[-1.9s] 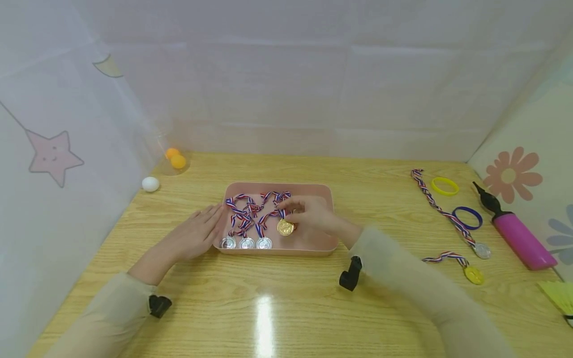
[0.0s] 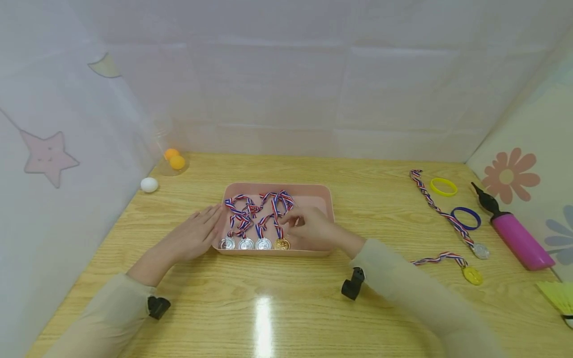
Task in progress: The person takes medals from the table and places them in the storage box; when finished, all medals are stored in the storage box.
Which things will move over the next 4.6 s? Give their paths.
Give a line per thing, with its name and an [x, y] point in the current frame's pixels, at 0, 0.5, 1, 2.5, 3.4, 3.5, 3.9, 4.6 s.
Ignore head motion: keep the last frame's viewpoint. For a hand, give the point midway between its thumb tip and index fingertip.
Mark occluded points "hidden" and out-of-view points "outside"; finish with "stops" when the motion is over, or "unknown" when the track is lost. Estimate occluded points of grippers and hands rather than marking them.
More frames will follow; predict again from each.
gold medal with striped ribbon: [473, 275] [473, 275] [473, 275] [473, 273] [460, 227] [458, 221] [441, 192] [371, 172]
right hand: [277, 228] [324, 207] [408, 211] [461, 261] [449, 215] [446, 208] [430, 179] [359, 160]

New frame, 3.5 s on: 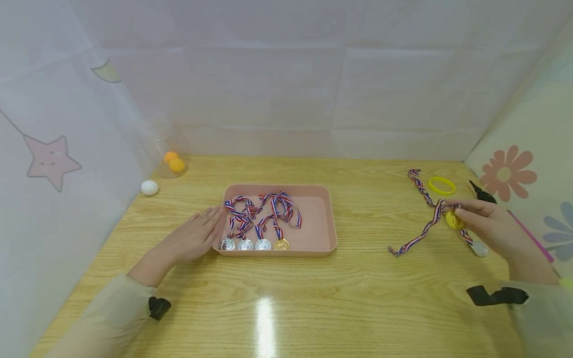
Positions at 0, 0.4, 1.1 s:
gold medal with striped ribbon: [455, 220] [437, 192] [368, 173]
right hand: [444, 207] [428, 178] [356, 160]

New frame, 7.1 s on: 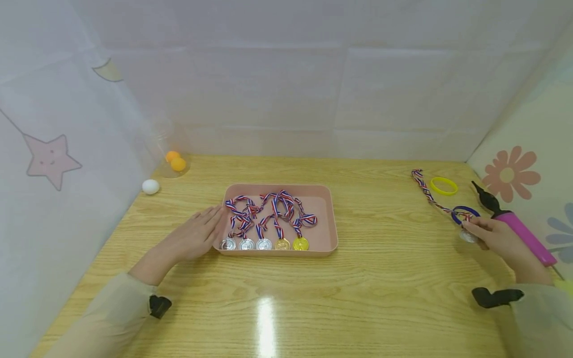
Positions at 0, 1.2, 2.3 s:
silver medal with striped ribbon: [469, 236] [444, 174] [381, 145]
right hand: [457, 228] [440, 163] [374, 130]

